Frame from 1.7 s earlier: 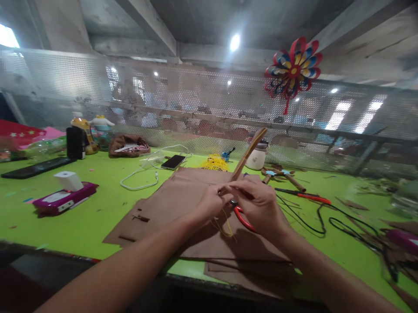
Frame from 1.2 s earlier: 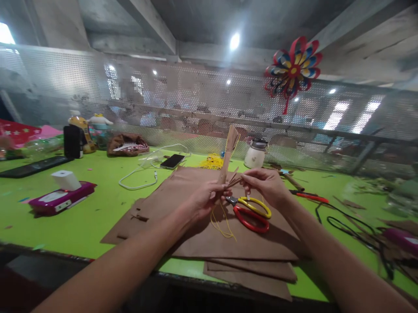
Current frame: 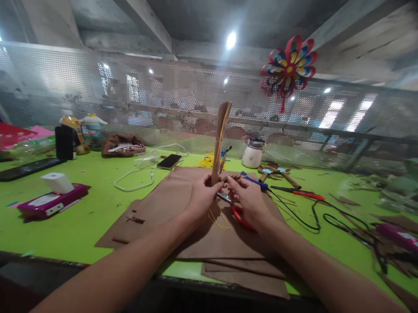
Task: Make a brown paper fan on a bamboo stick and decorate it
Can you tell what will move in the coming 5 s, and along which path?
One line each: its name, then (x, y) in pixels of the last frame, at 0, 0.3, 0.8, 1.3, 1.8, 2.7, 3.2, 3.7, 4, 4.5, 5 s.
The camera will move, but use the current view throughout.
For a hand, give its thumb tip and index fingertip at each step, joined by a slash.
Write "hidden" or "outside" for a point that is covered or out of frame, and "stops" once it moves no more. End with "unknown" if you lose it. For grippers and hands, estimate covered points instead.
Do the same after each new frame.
brown pleated paper fan on a bamboo stick: (218, 150) (230, 150) (230, 160) (237, 164) (240, 165) (242, 163) (242, 162) (241, 163) (241, 162) (233, 163) (231, 155)
small pleated brown paper leaf: (225, 181) (233, 180) (240, 174) (242, 174) (241, 174) (241, 173) (238, 177) (236, 177) (235, 177) (241, 185) (241, 178)
left hand: (226, 184)/(222, 178) (229, 188)/(226, 183) (235, 195)/(234, 188) (238, 201)/(240, 195) (237, 201)/(239, 197) (234, 188)/(233, 200) (231, 188)/(232, 198) (234, 187)/(235, 198) (234, 187)/(235, 198) (228, 184)/(234, 191) (224, 180)/(230, 186)
right hand: (227, 180)/(226, 185) (228, 181)/(229, 186) (235, 182)/(233, 182) (237, 183)/(235, 183) (236, 183)/(236, 183) (236, 183)/(237, 185) (234, 182)/(237, 185) (234, 182)/(238, 186) (233, 182)/(238, 185) (246, 169)/(248, 176) (258, 166)/(263, 160)

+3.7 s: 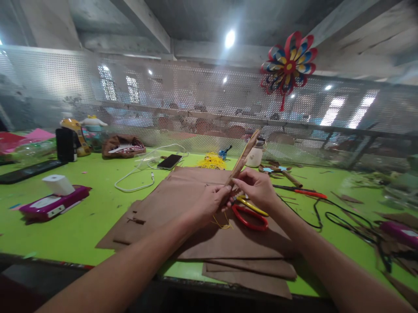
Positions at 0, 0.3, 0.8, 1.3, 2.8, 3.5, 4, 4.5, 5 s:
brown pleated paper fan on a bamboo stick: (241, 162) (241, 162) (233, 162) (231, 155) (227, 151) (229, 151) (232, 149) (234, 148) (226, 152)
small pleated brown paper leaf: (236, 177) (235, 176) (242, 184) (241, 177) (239, 175) (240, 175) (242, 176) (245, 181) (241, 173)
left hand: (235, 187)/(235, 198) (234, 187)/(236, 198) (228, 183)/(234, 190) (224, 179)/(230, 186) (222, 177)/(229, 182) (221, 177)/(229, 184) (221, 181)/(232, 185) (235, 193)/(232, 194) (228, 187)/(231, 187)
right hand: (234, 181)/(238, 185) (233, 181)/(238, 184) (246, 168)/(248, 175) (258, 165)/(263, 159) (252, 166)/(250, 160) (253, 162)/(248, 164) (264, 154)/(252, 164) (249, 170)/(244, 172) (241, 176)/(234, 181)

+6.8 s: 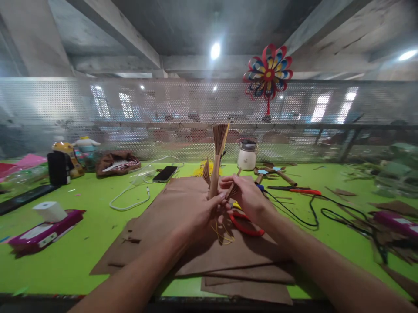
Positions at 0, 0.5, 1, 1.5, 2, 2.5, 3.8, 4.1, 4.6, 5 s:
brown pleated paper fan on a bamboo stick: (216, 167) (217, 166) (202, 164) (204, 161) (200, 163) (209, 164) stops
small pleated brown paper leaf: (231, 188) (230, 185) (220, 183) (224, 183) (222, 182) (226, 191) stops
blue hot glue gun: (259, 187) (259, 187) (248, 183) (241, 184) (255, 164) (240, 181) stops
left hand: (227, 194)/(230, 196) (230, 196)/(228, 196) (216, 190)/(215, 190) (217, 189)/(218, 191) (214, 189)/(214, 190) (221, 194)/(221, 194) stops
right hand: (232, 176)/(225, 183) (227, 178)/(221, 185) (247, 176)/(247, 180) (246, 189)/(244, 185) (259, 168)/(251, 172) (243, 188)/(242, 200) (243, 189)/(249, 204) (243, 189)/(252, 205) stops

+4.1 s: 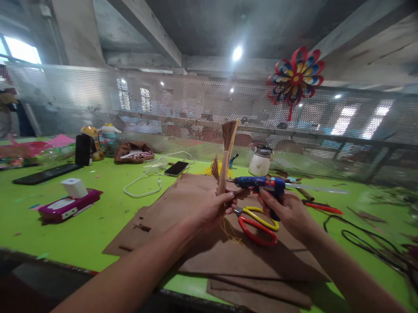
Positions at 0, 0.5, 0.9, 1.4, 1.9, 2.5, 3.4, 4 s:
small pleated brown paper leaf: (242, 194) (241, 193) (242, 193) (242, 192) (246, 193) (244, 187) (242, 185) (255, 184)
blue hot glue gun: (263, 185) (262, 186) (262, 185) (263, 185) (266, 183) (267, 184) (257, 185) (247, 186)
left hand: (236, 195)/(235, 195) (237, 195)/(235, 194) (237, 195)/(235, 195) (237, 195)/(235, 195) (240, 196)/(236, 197) (236, 192)/(234, 191) (236, 193)/(236, 192) (241, 199)/(242, 202)
right hand: (261, 193)/(268, 211) (261, 195)/(269, 213) (261, 195)/(270, 213) (262, 193)/(269, 211) (264, 190)/(269, 206) (265, 189)/(265, 187) (245, 200)/(237, 189) (248, 194)/(248, 193)

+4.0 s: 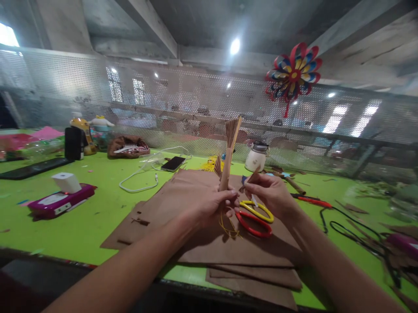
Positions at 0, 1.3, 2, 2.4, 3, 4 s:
brown pleated paper fan on a bamboo stick: (227, 160) (245, 169) (246, 168) (245, 168) (246, 169) (249, 166)
left hand: (239, 193)/(239, 196) (249, 210)/(244, 208) (244, 214)/(246, 212) (243, 214)/(245, 213) (243, 216)/(245, 215) (246, 217)/(248, 217)

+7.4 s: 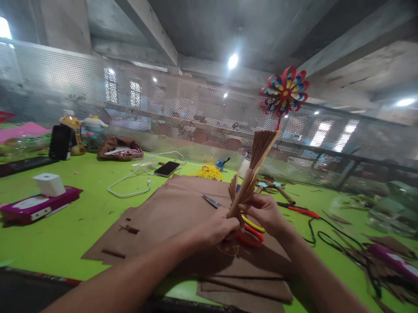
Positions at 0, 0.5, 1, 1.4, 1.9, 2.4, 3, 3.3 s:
brown pleated paper fan on a bamboo stick: (248, 177) (245, 178) (236, 175) (233, 174) (235, 175) (232, 174) (217, 165) (204, 162)
small pleated brown paper leaf: (247, 192) (246, 193) (241, 186) (239, 186) (238, 187) (235, 186) (222, 174) (211, 170)
left hand: (239, 231)/(237, 230) (237, 229)/(237, 228) (236, 223)/(232, 228) (236, 223)/(235, 223) (237, 223)/(234, 223) (236, 220)/(235, 218) (228, 205)/(229, 205) (221, 195)/(219, 195)
right hand: (239, 208)/(236, 210) (237, 208)/(235, 210) (236, 203)/(237, 204) (237, 202)/(241, 205) (238, 203)/(238, 205) (241, 202)/(237, 202) (244, 194)/(248, 201) (246, 192)/(247, 195)

